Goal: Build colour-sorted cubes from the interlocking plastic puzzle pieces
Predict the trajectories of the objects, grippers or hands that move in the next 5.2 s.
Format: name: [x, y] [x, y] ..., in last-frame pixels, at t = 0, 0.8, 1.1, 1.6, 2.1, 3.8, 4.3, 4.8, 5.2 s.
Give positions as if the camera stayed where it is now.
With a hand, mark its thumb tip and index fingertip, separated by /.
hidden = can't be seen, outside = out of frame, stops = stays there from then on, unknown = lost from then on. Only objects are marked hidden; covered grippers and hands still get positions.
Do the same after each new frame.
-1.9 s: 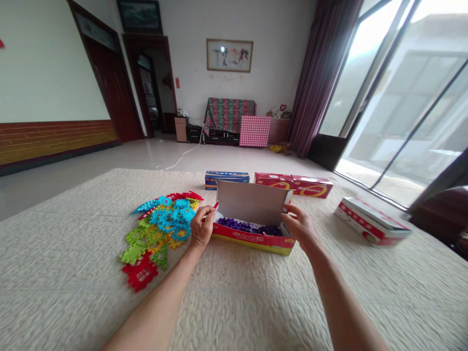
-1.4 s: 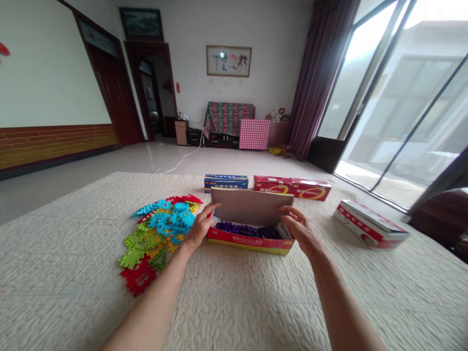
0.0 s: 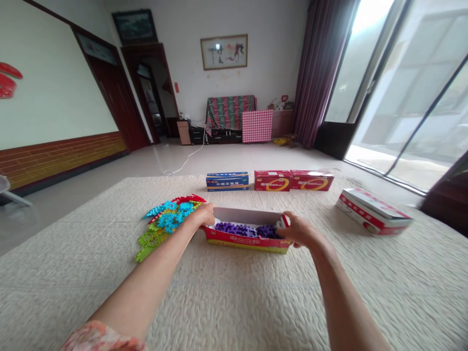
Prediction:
red and yellow cardboard box: [247, 232] [227, 204] [200, 193] [185, 183] [177, 179] [239, 239] [243, 239] [243, 241] [243, 244]
bunch of purple puzzle pieces: [245, 230] [214, 210] [185, 200] [167, 202] [159, 223] stops
left hand: [213, 223]/[218, 215] [190, 199]/[194, 184] [166, 194]/[164, 182] [150, 192]/[146, 180] [145, 186]/[142, 176] [195, 221]/[201, 226] [201, 221]/[204, 212] [198, 220]/[202, 215] [202, 222]/[204, 214]
right hand: [280, 232]/[280, 217] [257, 210]/[263, 195] [226, 201]/[234, 183] [210, 195]/[215, 179] [201, 190]/[207, 174] [278, 230]/[277, 222] [286, 231]/[285, 213] [295, 227]/[287, 221] [283, 232]/[282, 224]

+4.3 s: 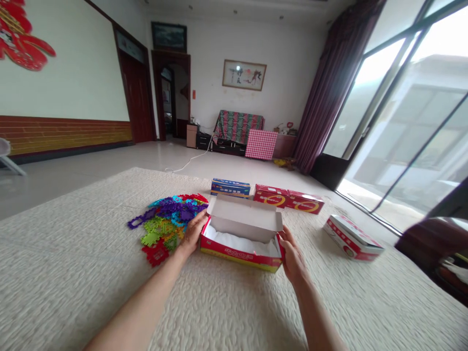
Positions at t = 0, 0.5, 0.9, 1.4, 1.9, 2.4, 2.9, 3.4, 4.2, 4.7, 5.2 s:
red and yellow cardboard box: [242, 239] [243, 240] [242, 243] [242, 243] [242, 242] [242, 246] [240, 248] [241, 251] [240, 250] [240, 248] [246, 250]
left hand: [208, 217]/[210, 210] [206, 215]/[209, 212] [210, 217]/[211, 212] [210, 217]/[211, 212] [211, 215]/[211, 210] [209, 218]/[210, 214] [206, 218]/[211, 215] [210, 237]/[215, 219] [210, 232]/[215, 220] [210, 229]/[211, 216] [215, 238]/[215, 216]
right hand: [280, 238]/[280, 224] [288, 235]/[282, 229] [278, 238]/[277, 232] [283, 236]/[275, 231] [281, 231]/[273, 232] [283, 241]/[283, 238] [284, 254]/[278, 241] [283, 253]/[281, 241] [281, 259]/[281, 247] [278, 273]/[280, 245] [278, 263]/[281, 243]

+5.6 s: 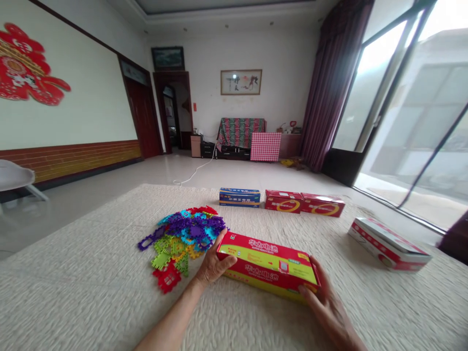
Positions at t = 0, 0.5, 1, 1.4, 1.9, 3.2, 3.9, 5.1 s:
red and yellow cardboard box: [268, 266] [267, 264] [269, 263] [270, 264] [250, 251] [193, 234] [193, 235] [201, 235]
left hand: [233, 258]/[226, 230] [235, 258]/[224, 228] [235, 257]/[223, 228] [236, 256]/[224, 228] [217, 245]/[213, 216] [167, 237]/[163, 217] [168, 236]/[164, 215] [174, 232]/[170, 206]
right hand: [304, 283]/[309, 258] [302, 279]/[310, 256] [304, 278]/[309, 255] [307, 279]/[310, 255] [285, 262]/[293, 242] [221, 246]/[232, 229] [221, 247]/[232, 230] [228, 248]/[240, 233]

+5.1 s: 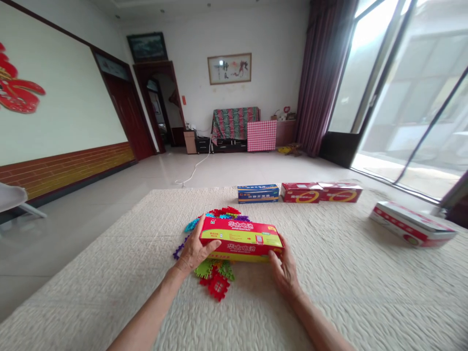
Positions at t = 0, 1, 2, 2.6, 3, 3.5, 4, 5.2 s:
red and yellow cardboard box: [241, 240] [211, 185] [215, 193] stops
pile of multicoloured puzzle pieces: [214, 264] [214, 264] [214, 264] [220, 240] [219, 238] [210, 234] [188, 232] [186, 245]
left hand: [216, 240]/[203, 214] [195, 189]/[188, 180] [197, 197]/[188, 190] [236, 277]/[237, 252] [226, 280]/[228, 268] [184, 264]/[188, 259] [141, 251]/[142, 247] [138, 250]/[141, 247]
right hand: [272, 250]/[278, 233] [235, 189]/[238, 179] [234, 193]/[232, 188] [250, 221]/[251, 217] [236, 237]/[238, 230] [204, 243]/[209, 233] [165, 245]/[168, 236] [187, 217]/[190, 219]

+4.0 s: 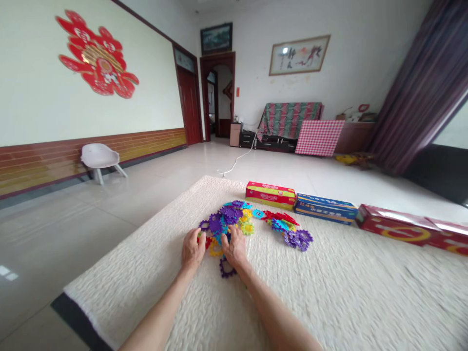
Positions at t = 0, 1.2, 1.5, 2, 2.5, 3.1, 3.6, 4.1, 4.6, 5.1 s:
pile of multicoloured puzzle pieces: [233, 225] [228, 237] [223, 237] [225, 236] [226, 236] [215, 230] [214, 235] [214, 241] [215, 243] [212, 245]
left hand: [202, 233]/[201, 229] [200, 232]/[200, 229] [198, 232]/[198, 228] [200, 232]/[199, 229] [223, 245]/[224, 236] [236, 270]/[236, 266] [205, 227]/[209, 226] [237, 199]/[235, 195] [242, 200]/[245, 202] [239, 204]/[244, 206]
right hand: [223, 236]/[225, 227] [241, 214]/[242, 215] [230, 218]/[230, 213] [291, 226]/[293, 226] [264, 225]/[264, 221] [244, 230]/[246, 224] [234, 222]/[231, 219] unknown

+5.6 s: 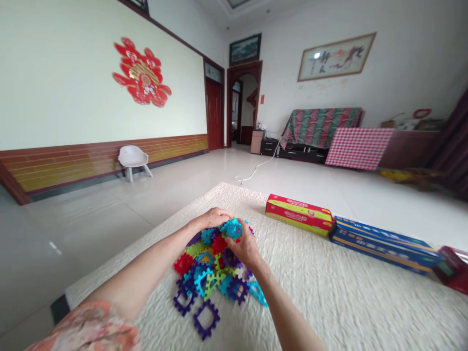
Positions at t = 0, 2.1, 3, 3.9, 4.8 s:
pile of multicoloured puzzle pieces: [215, 263] [225, 264] [246, 276] [255, 284] [273, 280]
left hand: [228, 218]/[233, 219] [221, 222]/[224, 223] [226, 236]/[227, 235] [209, 273]/[209, 268] [314, 307]/[319, 300]
right hand: [230, 238]/[237, 218] [422, 335]/[417, 327] [434, 345]/[420, 333] outside/[271, 295] [330, 345]/[316, 314]

